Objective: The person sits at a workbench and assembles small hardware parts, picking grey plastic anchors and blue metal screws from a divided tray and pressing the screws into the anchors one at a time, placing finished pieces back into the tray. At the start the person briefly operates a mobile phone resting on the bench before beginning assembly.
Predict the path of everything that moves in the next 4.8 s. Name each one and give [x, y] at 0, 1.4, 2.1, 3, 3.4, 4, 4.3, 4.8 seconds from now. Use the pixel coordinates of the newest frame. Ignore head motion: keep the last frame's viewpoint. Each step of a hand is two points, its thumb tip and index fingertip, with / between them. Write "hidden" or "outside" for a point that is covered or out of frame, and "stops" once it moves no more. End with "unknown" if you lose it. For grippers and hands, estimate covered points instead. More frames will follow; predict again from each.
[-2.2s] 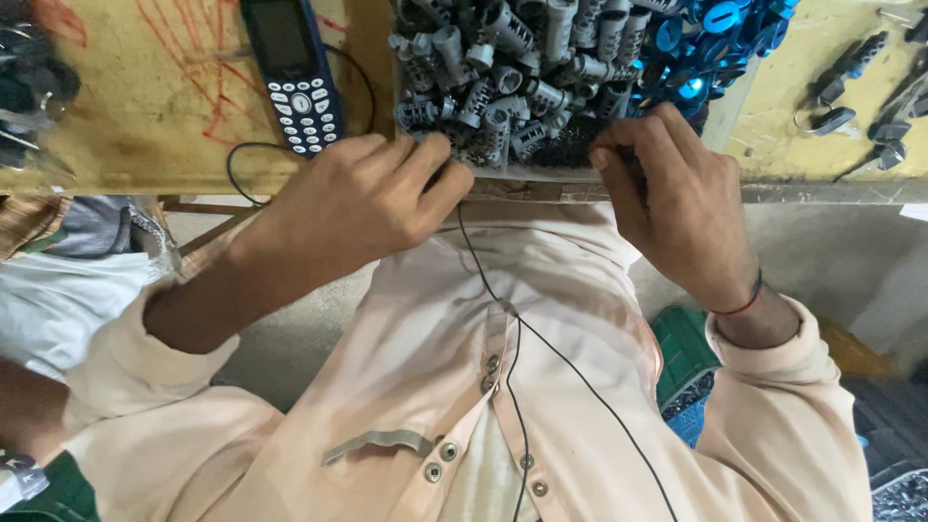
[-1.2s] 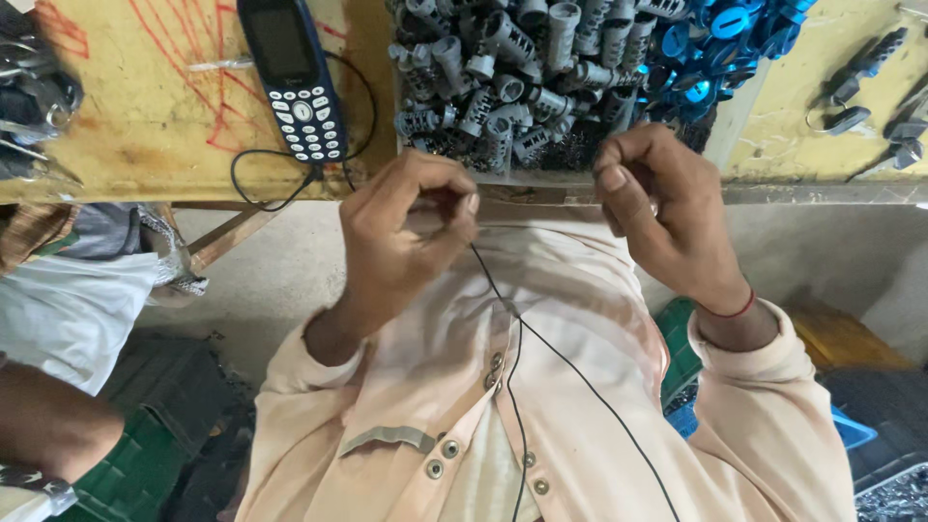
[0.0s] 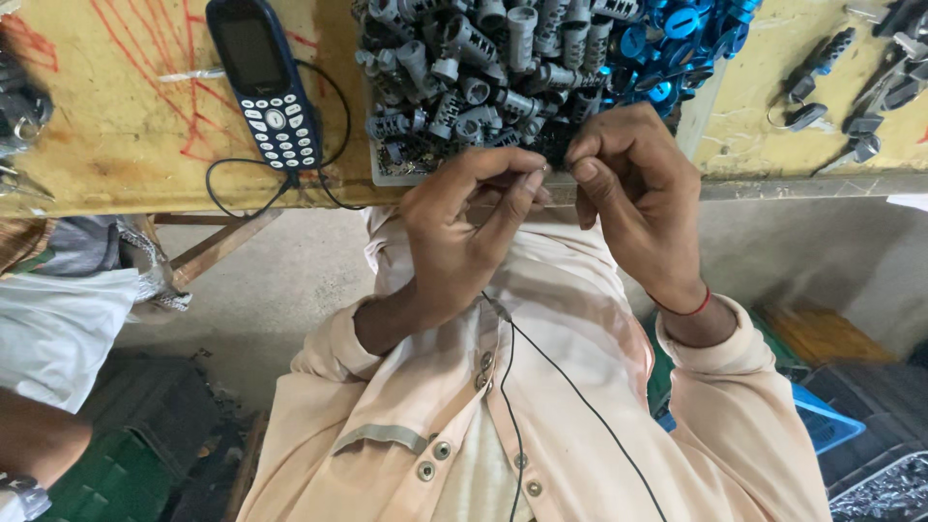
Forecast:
tiny metal lock part: [547, 168] [546, 187] [552, 192] [548, 222] [558, 227] [559, 215] [561, 217] [549, 265]
left hand: [532, 179]/[532, 161] [528, 191]/[536, 174] [533, 197]/[543, 176] [541, 228]/[546, 214] [549, 233]/[550, 219] [543, 218]/[553, 205] [548, 221]/[556, 203] [539, 262]/[548, 251]
right hand: [583, 160]/[581, 155] [560, 190]/[560, 177] [568, 196]/[560, 192] [657, 151]/[671, 151] [643, 162]/[659, 154] [569, 222]/[582, 211] [572, 225]/[586, 214] [558, 258]/[568, 243]

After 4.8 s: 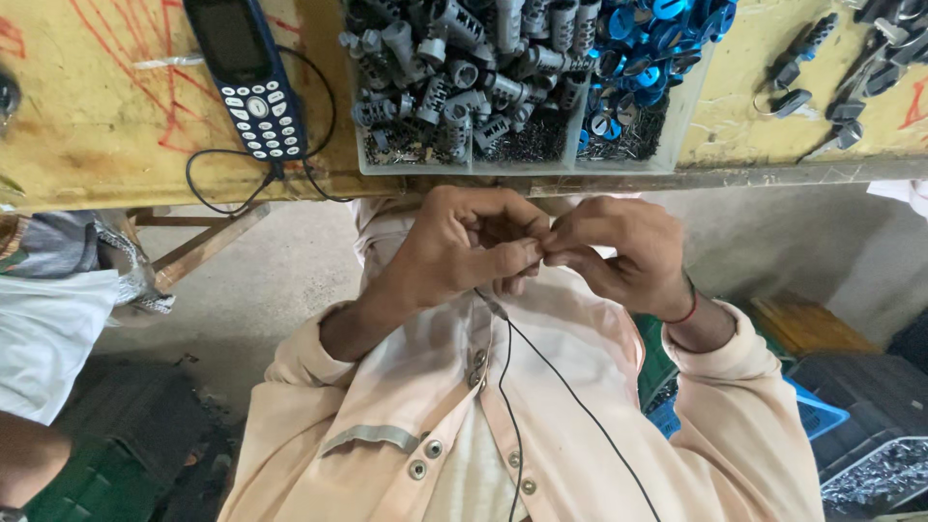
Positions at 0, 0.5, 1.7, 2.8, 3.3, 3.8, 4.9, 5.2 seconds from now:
lock cylinder with black-headed keys: [793, 65] [793, 65] [793, 65] [793, 65] [793, 65] [793, 65] [567, 212] [647, 256]
blue metal slotted cap: hidden hidden hidden hidden [587, 212] [585, 233] [570, 239] hidden
tiny metal lock part: [542, 251] [531, 272] [540, 204] [582, 223] [578, 203] hidden hidden hidden
left hand: [532, 248]/[541, 237] [514, 270]/[516, 259] [539, 212]/[531, 206] [565, 251]/[576, 240] [549, 239]/[556, 224] [575, 250]/[586, 214] [560, 256]/[563, 220] [530, 292]/[527, 277]
right hand: [551, 244]/[561, 228] [481, 166]/[492, 140] [571, 211]/[559, 197] [636, 125]/[645, 121] [597, 217]/[601, 193] [648, 197]/[679, 159] [545, 256]/[589, 208] [646, 321]/[631, 241]

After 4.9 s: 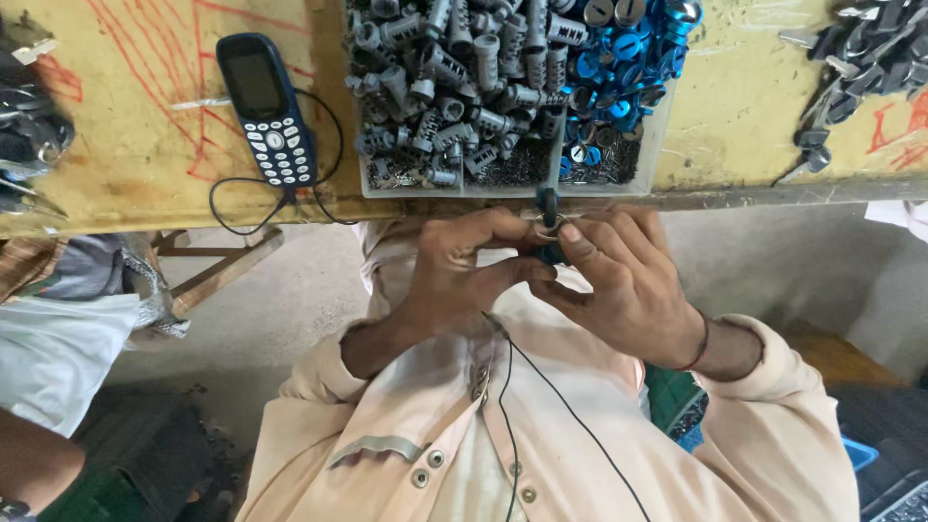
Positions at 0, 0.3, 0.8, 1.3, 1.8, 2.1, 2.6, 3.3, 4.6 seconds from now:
lock cylinder with black-headed keys: [548, 229] [615, 267] hidden hidden hidden hidden hidden hidden hidden
tiny metal lock part: hidden hidden hidden hidden hidden [422, 204] [508, 191] [529, 199] [521, 209]
left hand: [543, 270]/[544, 237] [515, 304]/[511, 289] [387, 200]/[398, 183] [390, 195]/[384, 194] [377, 198]/[380, 191] [413, 210]/[405, 196] [488, 215]/[495, 193] [513, 203]/[521, 180] [511, 220]/[515, 202]
right hand: [530, 271]/[563, 223] [617, 325]/[597, 250] [558, 194]/[555, 185] [553, 185]/[552, 180] [535, 172]/[550, 173] [535, 178]/[543, 172] [547, 173]/[539, 162] [547, 201]/[542, 195] [590, 187]/[597, 174]

